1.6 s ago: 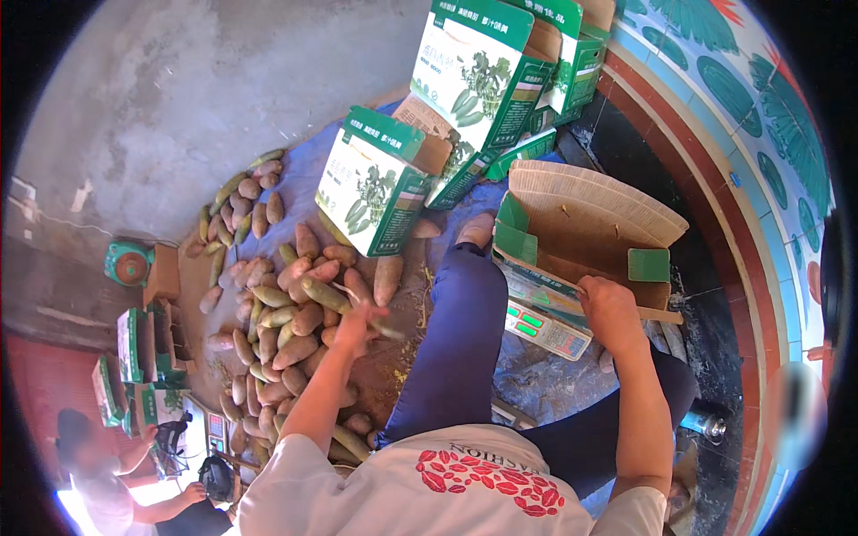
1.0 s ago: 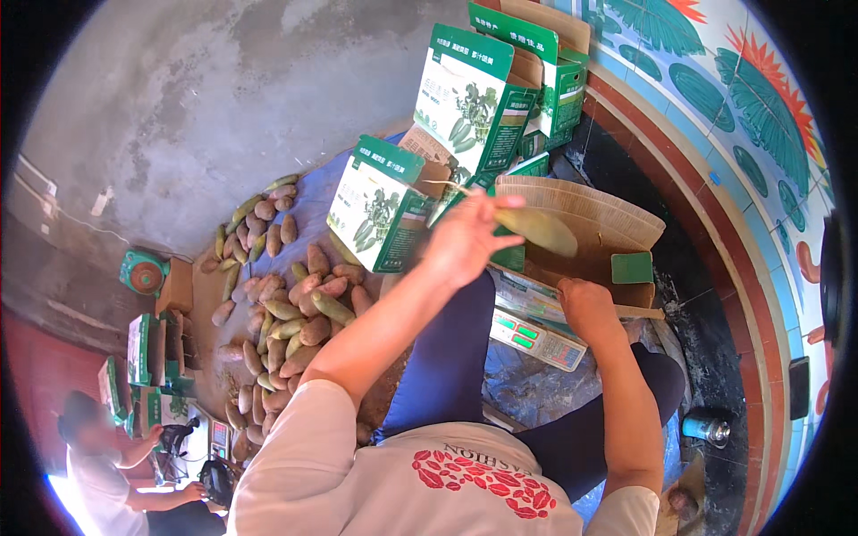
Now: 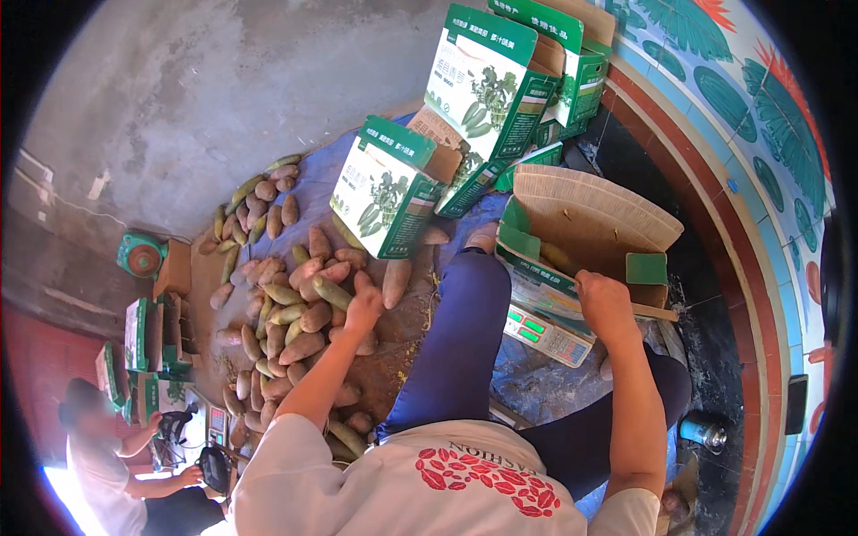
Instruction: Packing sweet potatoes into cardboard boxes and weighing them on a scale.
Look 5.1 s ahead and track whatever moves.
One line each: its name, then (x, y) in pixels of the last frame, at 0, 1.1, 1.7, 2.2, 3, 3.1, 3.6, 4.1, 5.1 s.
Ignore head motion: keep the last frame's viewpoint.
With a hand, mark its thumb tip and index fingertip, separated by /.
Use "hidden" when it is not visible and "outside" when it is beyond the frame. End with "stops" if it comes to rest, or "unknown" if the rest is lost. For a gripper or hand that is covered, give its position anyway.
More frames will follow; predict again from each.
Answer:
plump green radish: hidden hidden hidden (341, 389) (502, 177) (534, 190) (610, 256) (572, 270) hidden
left hand: (385, 305)/(387, 301) (325, 426)/(323, 423) (323, 431)/(322, 429) (332, 373)/(334, 383) (454, 182)/(468, 202) (490, 190)/(499, 209) (600, 251)/(592, 258) (429, 263)/(431, 257) (335, 419)/(330, 421)

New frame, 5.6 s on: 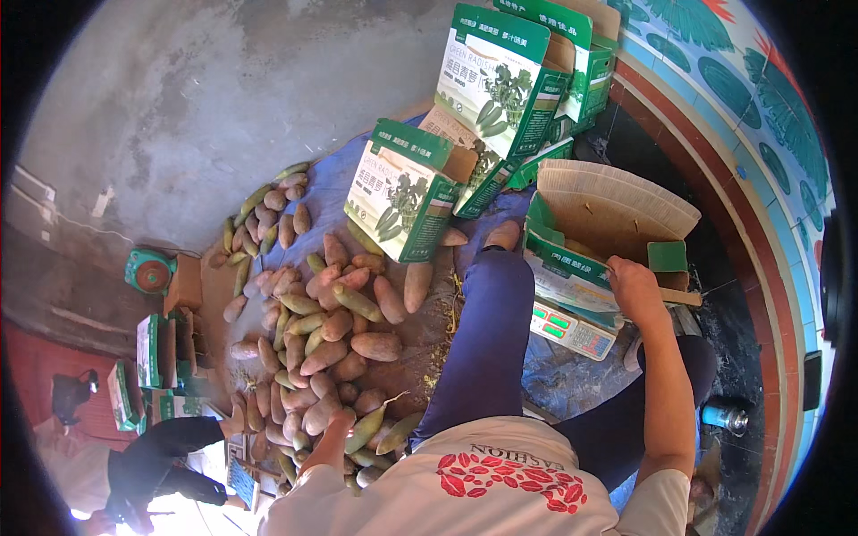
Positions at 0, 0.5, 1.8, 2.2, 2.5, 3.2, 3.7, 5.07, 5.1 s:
tapered green radish: hidden (397, 351) (610, 249) (633, 261) (603, 267) stops
left hand: (350, 413)/(353, 422) (380, 344)/(384, 350) (626, 203)/(634, 220) (621, 218)/(620, 231) (532, 219)/(536, 214) (381, 444)/(376, 438) (397, 447)/(387, 441) (501, 230)/(485, 222) (516, 230)/(499, 219)
right hand: (614, 274)/(615, 270) (610, 275)/(613, 274) (604, 290)/(602, 287) (605, 290)/(601, 286) (607, 290)/(604, 286) (613, 280)/(615, 279) (618, 278)/(619, 272) (602, 302)/(600, 297) (602, 302)/(600, 297)

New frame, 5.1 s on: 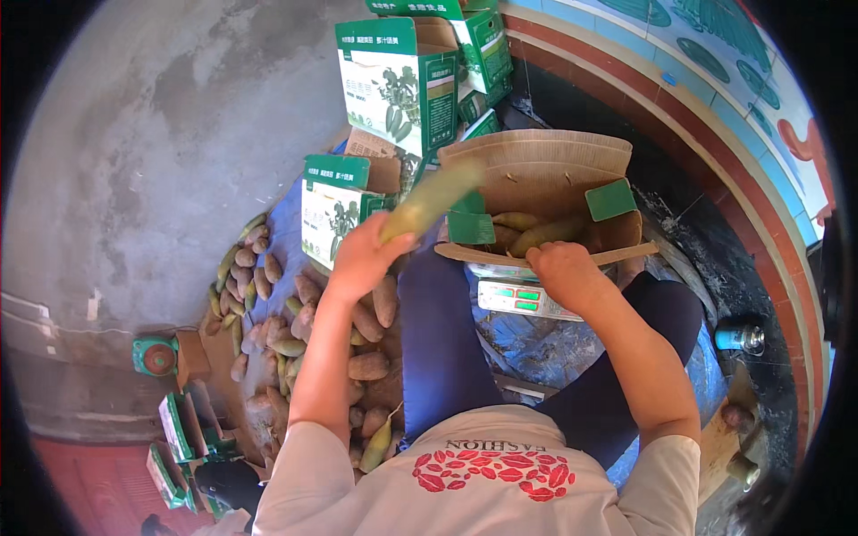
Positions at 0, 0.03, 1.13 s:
long pale green radish: (430, 201) (448, 199) (538, 239)
left hand: (410, 236)/(399, 231) (424, 231)/(410, 224) (377, 367)/(372, 358)

